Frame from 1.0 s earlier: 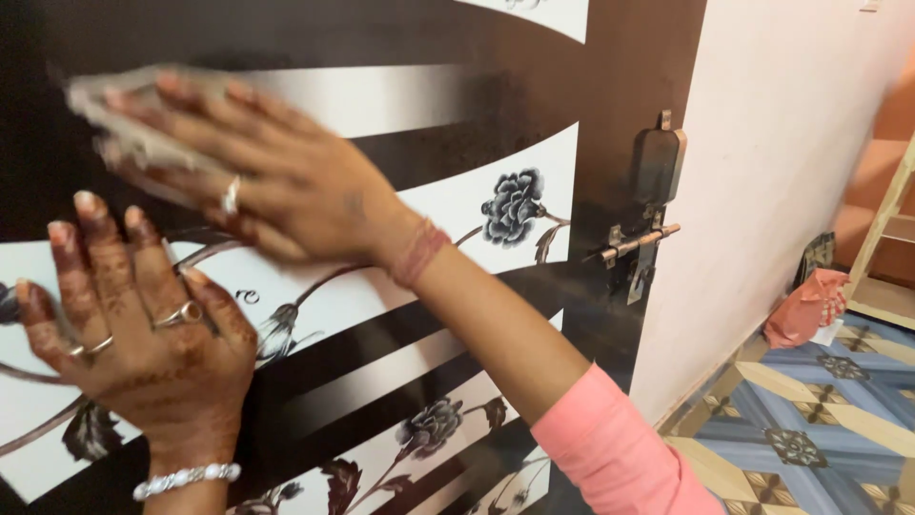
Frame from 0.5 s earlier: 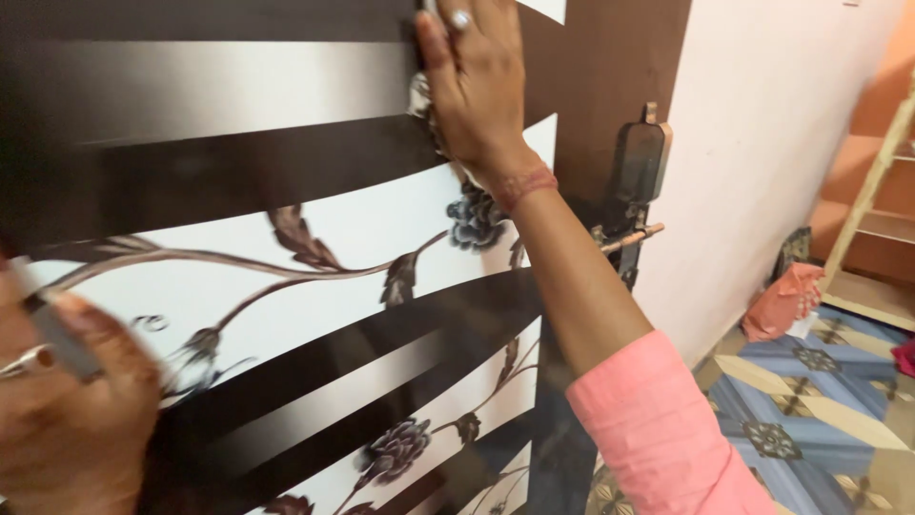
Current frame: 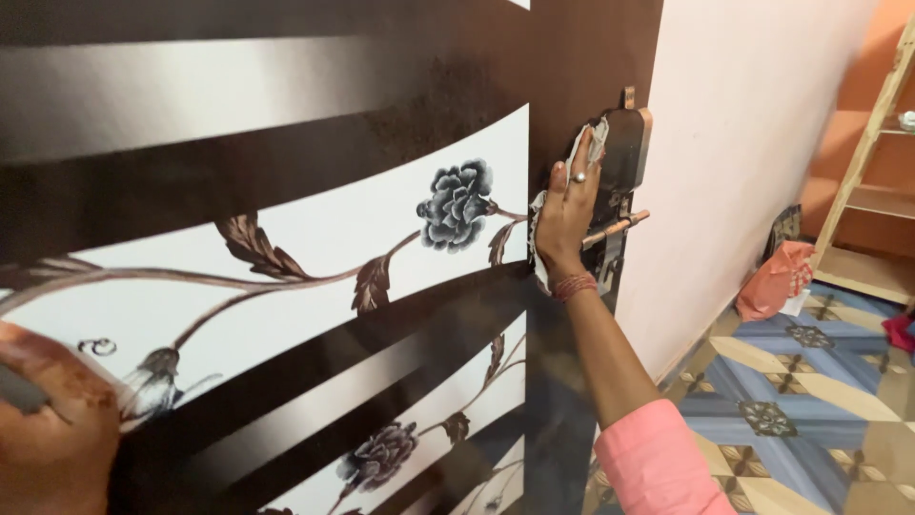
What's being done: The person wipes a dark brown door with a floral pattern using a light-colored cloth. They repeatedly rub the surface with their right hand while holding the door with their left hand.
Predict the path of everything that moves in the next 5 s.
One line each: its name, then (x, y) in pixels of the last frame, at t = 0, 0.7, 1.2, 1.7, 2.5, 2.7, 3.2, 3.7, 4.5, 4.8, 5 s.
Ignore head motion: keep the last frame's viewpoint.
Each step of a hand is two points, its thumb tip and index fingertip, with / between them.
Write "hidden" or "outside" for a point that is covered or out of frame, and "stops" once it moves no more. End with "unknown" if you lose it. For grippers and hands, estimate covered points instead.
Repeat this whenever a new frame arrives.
light-colored cloth: (562, 193) (558, 216) (533, 277) (410, 308) outside outside (389, 88) (563, 189) (542, 238) (504, 278) (447, 313)
left hand: (50, 352)/(62, 355) (46, 344)/(72, 368) outside outside outside outside outside (2, 336)/outside outside outside (3, 344)/outside
right hand: (562, 167)/(587, 132) (540, 193)/(579, 153) (502, 279)/(543, 234) (376, 357)/(405, 287) (69, 379)/outside (56, 288)/outside (387, 9)/outside (556, 195)/(578, 153) (520, 236)/(561, 189) (469, 300)/(512, 245) (408, 349)/(445, 279)

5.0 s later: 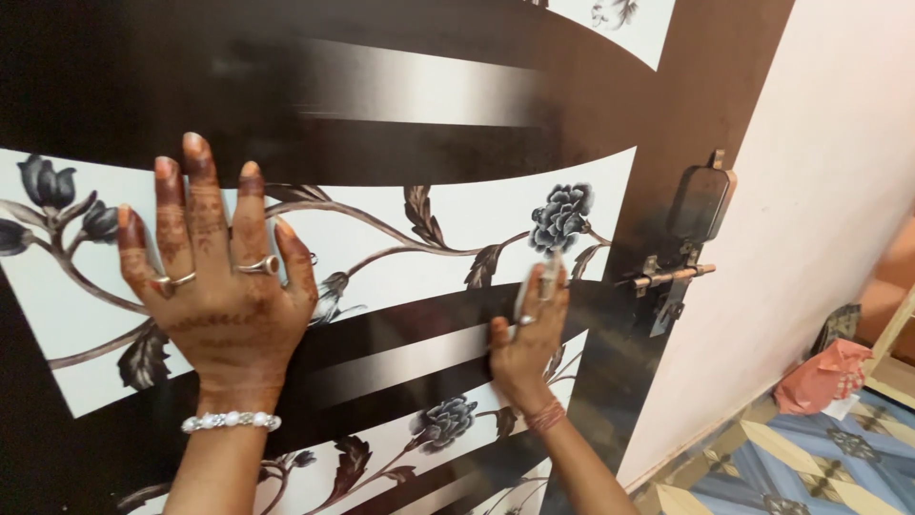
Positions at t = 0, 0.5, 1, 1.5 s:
light-colored cloth: (538, 293) (368, 282) (247, 152) (484, 96)
left hand: (278, 228)/(252, 176) (254, 231)/(257, 170) (233, 223)/(224, 175) (237, 228)/(228, 184)
right hand: (501, 316)/(541, 267) (359, 330)/(342, 278) (281, 233)/(220, 183) (498, 38)/(497, 37)

